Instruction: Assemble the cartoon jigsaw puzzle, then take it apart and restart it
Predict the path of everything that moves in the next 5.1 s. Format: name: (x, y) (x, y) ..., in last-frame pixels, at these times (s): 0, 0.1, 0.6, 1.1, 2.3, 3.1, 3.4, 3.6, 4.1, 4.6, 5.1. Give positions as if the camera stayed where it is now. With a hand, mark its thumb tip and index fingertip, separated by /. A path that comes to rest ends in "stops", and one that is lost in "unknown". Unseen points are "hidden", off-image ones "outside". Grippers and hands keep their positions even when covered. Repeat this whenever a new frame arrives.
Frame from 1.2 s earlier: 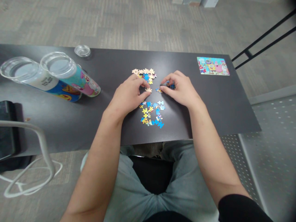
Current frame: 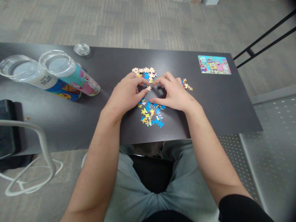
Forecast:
blue and white puzzle piece: (149, 88) (149, 88) (149, 90) (145, 92) (151, 91) (148, 98) (148, 98) (148, 98) (148, 98) hidden hidden
blue puzzle piece: hidden hidden hidden hidden (146, 85) (151, 89) (159, 87) (167, 83) hidden hidden hidden
pale yellow puzzle piece: hidden hidden hidden hidden (151, 81) (151, 81) (151, 81) (151, 81) (152, 87) (149, 96) (154, 97)
left hand: (144, 92)/(148, 88) (145, 92)/(148, 88) (145, 93)/(148, 88) (141, 87)/(142, 81) (141, 87)/(141, 88) (148, 95)/(146, 89) (145, 93)/(141, 88) (145, 92)/(142, 88) (144, 90)/(144, 86) stops
right hand: (151, 100)/(151, 88) (151, 98)/(152, 87) (151, 93)/(150, 90) (145, 95)/(144, 93) (151, 92)/(153, 92) (156, 94)/(151, 88) (154, 104)/(156, 88) (159, 99)/(162, 84) (156, 100)/(152, 88) (157, 98)/(149, 95) (154, 93)/(145, 84)

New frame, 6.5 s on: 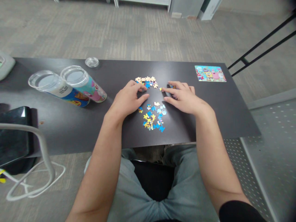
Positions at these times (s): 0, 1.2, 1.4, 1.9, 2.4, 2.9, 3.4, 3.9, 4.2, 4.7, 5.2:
dark multicolored puzzle piece: (155, 86) (151, 84) (156, 89) (163, 88) (165, 92) (173, 88) hidden hidden hidden hidden hidden
pink and red puzzle piece: hidden hidden hidden (155, 83) (155, 83) (155, 83) (155, 83) (156, 90) (155, 90) (157, 92) (156, 93)
left hand: (146, 96)/(146, 91) (144, 95)/(145, 86) (145, 95)/(147, 85) (147, 94)/(146, 83) (147, 95)/(148, 90) (147, 96)/(149, 90) (150, 102)/(147, 100) (147, 96)/(148, 85) (147, 96)/(149, 85) (147, 95)/(152, 89) (145, 93)/(151, 87)
right hand: (166, 98)/(161, 91) (156, 94)/(150, 87) (158, 92)/(153, 91) (163, 90)/(162, 88) (165, 91)/(162, 90) (174, 87)/(172, 85) (161, 91)/(157, 84) (158, 92)/(157, 91) (157, 93)/(155, 91) stops

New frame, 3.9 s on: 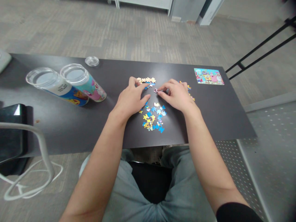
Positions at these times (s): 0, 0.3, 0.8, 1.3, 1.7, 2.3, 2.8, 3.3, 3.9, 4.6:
pink and red puzzle piece: (156, 91) (155, 90) (157, 93) (156, 94) (164, 92) hidden hidden hidden hidden hidden
blue and white puzzle piece: hidden hidden hidden hidden hidden (151, 85) (151, 85) (153, 93) (157, 94) (155, 96)
left hand: (146, 97)/(148, 85) (146, 97)/(149, 86) (147, 96)/(152, 89) (145, 94)/(151, 88) (145, 94)/(151, 86) (149, 107)/(152, 98) (147, 105)/(149, 96) (145, 97)/(150, 89) (150, 97)/(154, 93) (150, 97)/(151, 95)
right hand: (158, 93)/(157, 92) (157, 94)/(155, 92) (158, 96)/(154, 92) (157, 96)/(154, 94) (166, 95)/(162, 92) (160, 97)/(157, 89) (156, 97)/(151, 88) (159, 98)/(154, 92) (157, 96)/(158, 94) (157, 98)/(156, 95)

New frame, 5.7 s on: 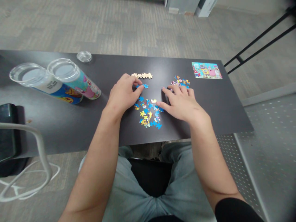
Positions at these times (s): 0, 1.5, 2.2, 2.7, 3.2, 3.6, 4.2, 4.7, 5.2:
yellow puzzle piece: hidden hidden (138, 80) (138, 81) (148, 90) (147, 90) hidden hidden hidden
pink patterned puzzle piece: hidden hidden hidden hidden hidden (140, 81) (147, 90) (148, 91) (148, 99)
left hand: (140, 88)/(141, 86) (134, 91)/(139, 84) (133, 90)/(137, 85) (135, 89)/(139, 78) (139, 91)/(147, 86) (136, 90)/(140, 82) (145, 93)/(146, 89) (141, 92)/(144, 92) (133, 88)/(135, 78)
right hand: (156, 103)/(159, 91) (162, 99)/(161, 88) (154, 106)/(150, 99) (145, 101)/(143, 88) (163, 96)/(168, 87) (147, 102)/(147, 89) (156, 99)/(159, 85) (150, 103)/(147, 89) (150, 107)/(146, 99)

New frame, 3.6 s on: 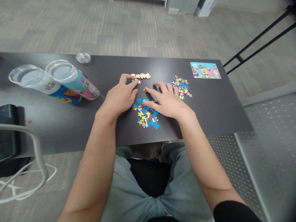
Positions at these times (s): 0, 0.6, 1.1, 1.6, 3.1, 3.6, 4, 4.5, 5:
pink patterned puzzle piece: (139, 82) (146, 90) (147, 91) (147, 100) (146, 100) (146, 100) hidden hidden hidden
blue and yellow puzzle piece: hidden hidden hidden (135, 82) (141, 85) (141, 92) hidden hidden hidden
yellow-orange puzzle piece: hidden hidden hidden hidden hidden hidden (137, 80) (141, 89) (141, 95)
left hand: (134, 91)/(138, 83) (143, 94)/(144, 89) (139, 93)/(143, 93) (132, 89)/(134, 79) (135, 91)/(139, 83) (132, 87)/(137, 78) (137, 91)/(140, 80) (139, 91)/(139, 90) (137, 94)/(138, 93)
right hand: (145, 102)/(146, 89) (155, 99)/(158, 85) (148, 104)/(145, 90) (148, 108)/(145, 99) (159, 101)/(160, 88) (145, 105)/(142, 94) (153, 103)/(149, 95) (153, 99)/(149, 88) (150, 92)/(145, 81)

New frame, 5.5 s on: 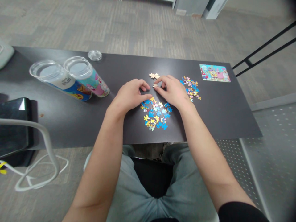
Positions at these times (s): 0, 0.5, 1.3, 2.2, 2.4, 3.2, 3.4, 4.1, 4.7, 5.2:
blue puzzle piece with tan back: hidden (156, 85) (156, 85) (153, 90) (155, 89) hidden hidden hidden hidden hidden
red puzzle piece: hidden hidden hidden hidden hidden hidden hidden (148, 86) (144, 86) (140, 87)
tan-backed puzzle piece: hidden hidden hidden hidden hidden hidden (151, 80) (154, 85) stops
left hand: (149, 97)/(148, 91) (149, 95)/(148, 91) (148, 93)/(150, 91) (145, 87)/(147, 87) (146, 89)/(149, 89) (148, 91)/(149, 89) (145, 90)/(148, 87) (146, 88)/(150, 88) (144, 85)/(145, 87) (134, 83)/(137, 83)
right hand: (156, 88)/(154, 86) (159, 92)/(156, 91) (162, 91)/(156, 90) (157, 92)/(156, 90) (162, 91)/(156, 88) (152, 89)/(148, 81) (152, 90)/(146, 87) (163, 85)/(156, 82) (162, 86)/(159, 85) (156, 87)/(152, 84)

